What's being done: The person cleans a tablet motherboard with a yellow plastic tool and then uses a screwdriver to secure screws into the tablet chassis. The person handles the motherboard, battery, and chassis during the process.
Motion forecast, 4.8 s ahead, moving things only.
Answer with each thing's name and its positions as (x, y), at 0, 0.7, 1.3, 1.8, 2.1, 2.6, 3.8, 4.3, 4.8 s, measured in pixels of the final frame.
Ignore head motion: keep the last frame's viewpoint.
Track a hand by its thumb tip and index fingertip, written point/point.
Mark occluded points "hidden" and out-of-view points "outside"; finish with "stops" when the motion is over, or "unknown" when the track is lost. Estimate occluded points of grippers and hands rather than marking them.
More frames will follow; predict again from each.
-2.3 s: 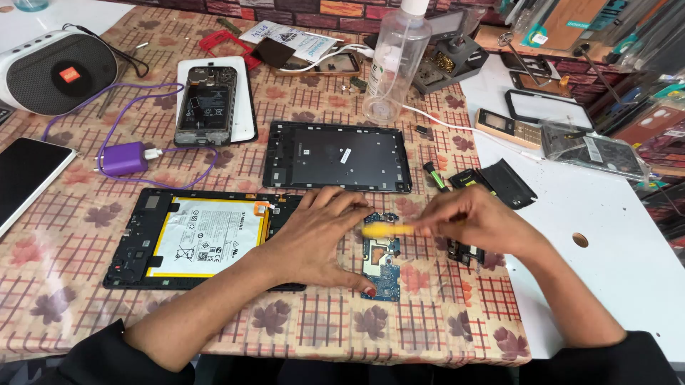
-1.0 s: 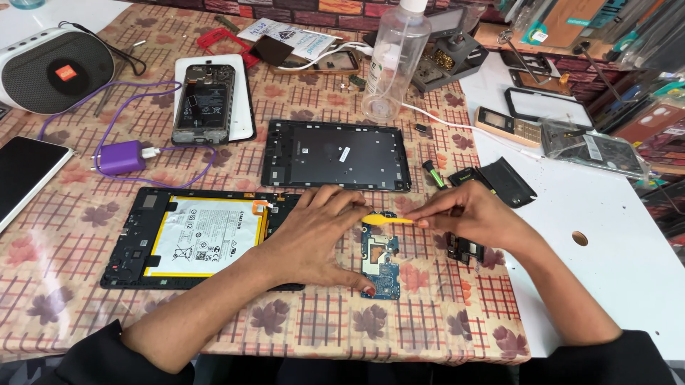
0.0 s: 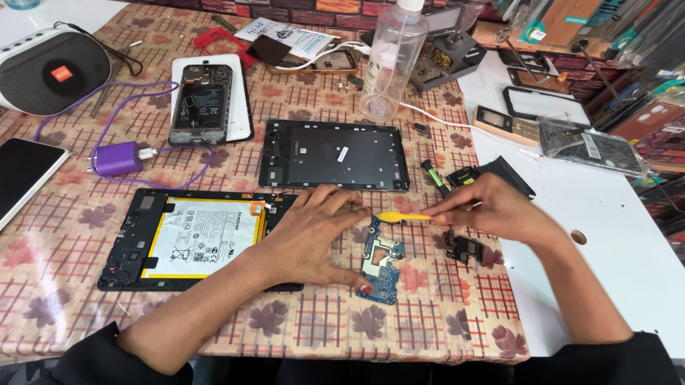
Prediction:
yellow toothbrush: (421, 217) (416, 205) (406, 230) (405, 241) (407, 231) (409, 236) (412, 216) (421, 215) (412, 219)
left hand: (364, 298)/(362, 214) (367, 296)/(372, 250) (370, 298)/(371, 252) (370, 297)/(369, 268) (372, 299)/(360, 279) (370, 304)/(360, 278) (370, 303)/(371, 260) (371, 304)/(369, 248) (373, 302)/(369, 254)
right hand: (443, 222)/(426, 210) (439, 212)/(427, 202) (432, 233)/(410, 223) (432, 243)/(410, 235) (434, 236)/(413, 226) (433, 240)/(417, 232) (431, 223)/(417, 212) (440, 221)/(427, 212) (436, 224)/(422, 215)

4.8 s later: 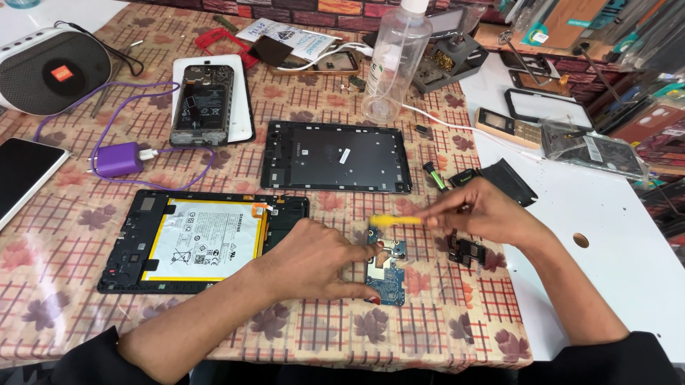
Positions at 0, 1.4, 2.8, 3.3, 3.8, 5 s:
yellow toothbrush: (413, 220) (438, 221) (415, 214) (422, 208) (427, 215) (422, 209)
left hand: (374, 304)/(370, 256) (379, 291)/(356, 245) (370, 283)/(356, 244) (372, 274)/(359, 232) (374, 282)/(358, 230) (363, 282)/(356, 237)
right hand: (437, 226)/(422, 217) (459, 223)/(443, 214) (437, 221)/(421, 210) (443, 215)/(428, 202) (445, 222)/(431, 211) (443, 215)/(427, 202)

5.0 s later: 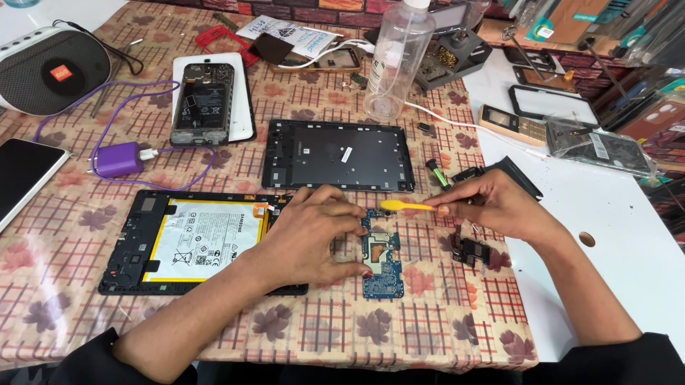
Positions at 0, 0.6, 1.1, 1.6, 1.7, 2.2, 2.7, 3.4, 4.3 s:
yellow toothbrush: (425, 207) (404, 232) (410, 240) (411, 245) (422, 241) (430, 238) (404, 231) (429, 227) (418, 253)
left hand: (366, 281)/(359, 236) (362, 297)/(362, 210) (362, 302)/(365, 211) (362, 303)/(364, 211) (362, 304)/(364, 212) (362, 303)/(364, 212) (360, 300)/(363, 211) (360, 301)/(362, 212) (356, 315)/(364, 213)
right hand: (446, 213)/(430, 201) (427, 235)/(410, 225) (434, 244)/(415, 236) (435, 249)/(419, 238) (447, 245)/(429, 235) (450, 241)/(434, 234) (432, 239)/(414, 228) (457, 232)/(439, 221) (444, 256)/(421, 246)

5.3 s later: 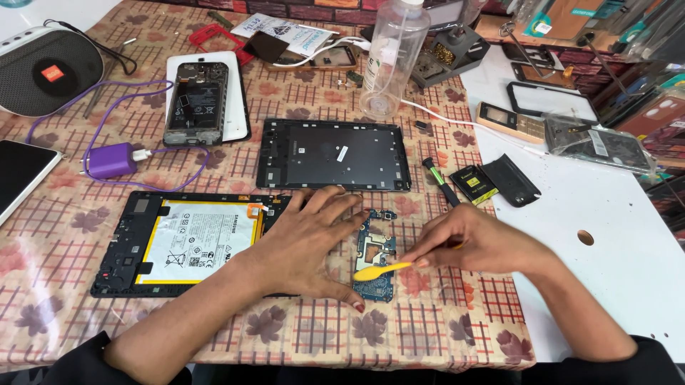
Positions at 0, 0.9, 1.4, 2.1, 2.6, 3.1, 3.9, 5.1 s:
yellow toothbrush: (399, 265) (432, 279) (435, 264) (440, 254) (428, 265) (430, 251) (429, 237) (431, 235)
blue tablet motherboard: (376, 256) (386, 248) (384, 241) stops
left hand: (356, 314)/(357, 214) (365, 273)/(352, 215) (365, 270)/(383, 253) (350, 254)/(371, 251) (361, 256)/(374, 253) (364, 262)/(372, 254) (359, 259)/(370, 255) (354, 261)/(362, 260)
right hand: (423, 268)/(400, 256) (453, 275)/(427, 270) (460, 259)/(440, 254) (459, 250)/(445, 237) (450, 258)/(438, 252) (454, 245)/(444, 237) (452, 238)/(440, 227) (456, 233)/(444, 224)

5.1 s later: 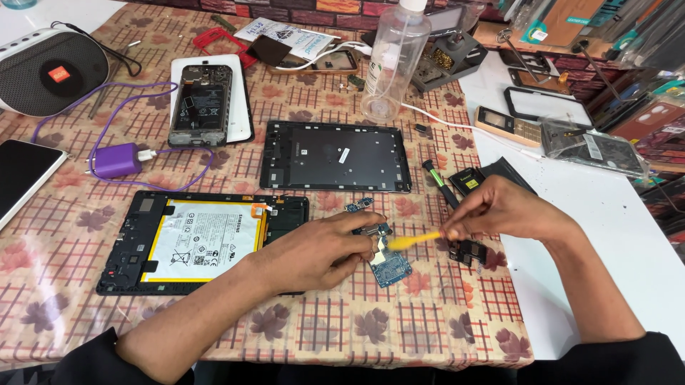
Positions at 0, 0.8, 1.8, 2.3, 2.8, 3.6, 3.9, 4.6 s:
yellow toothbrush: (430, 236) (429, 262) (405, 287) (400, 282) (391, 297) (377, 301) (393, 296) (385, 295)
blue tablet motherboard: (382, 244) (380, 244) (369, 253) (376, 249) (377, 260) (364, 265) stops
tablet chassis with yellow-edged battery: (202, 243) (202, 243) (209, 245) (263, 264) (286, 268) stops
left hand: (354, 262)/(362, 261) (354, 261)/(362, 255) (273, 280)/(301, 192) (327, 303)/(364, 194) (347, 303)/(371, 191) (331, 280)/(353, 216) (331, 259)/(340, 233) (333, 239)/(338, 227)
right hand: (454, 235)/(442, 226) (453, 256)/(439, 248) (409, 295)/(374, 265) (402, 311)/(369, 206) (392, 320)/(368, 207) (376, 328)/(355, 239) (397, 321)/(360, 219) (385, 320)/(363, 214)

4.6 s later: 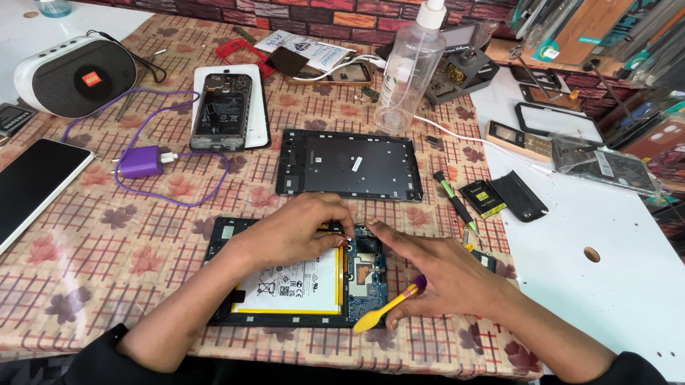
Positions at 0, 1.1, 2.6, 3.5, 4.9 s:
yellow toothbrush: (392, 304) (392, 284) (411, 339) (444, 192) (426, 243)
blue tablet motherboard: (367, 272) (368, 273) (361, 302) (379, 228) (366, 260)
left hand: (342, 246)/(347, 234) (341, 240)/(343, 231) (357, 258)/(370, 253) (364, 240)/(370, 207) (353, 286)/(368, 246)
right hand: (391, 329)/(372, 223) (405, 290)/(371, 236) (375, 331)/(370, 303) (444, 213)/(437, 180) (443, 254)/(427, 239)

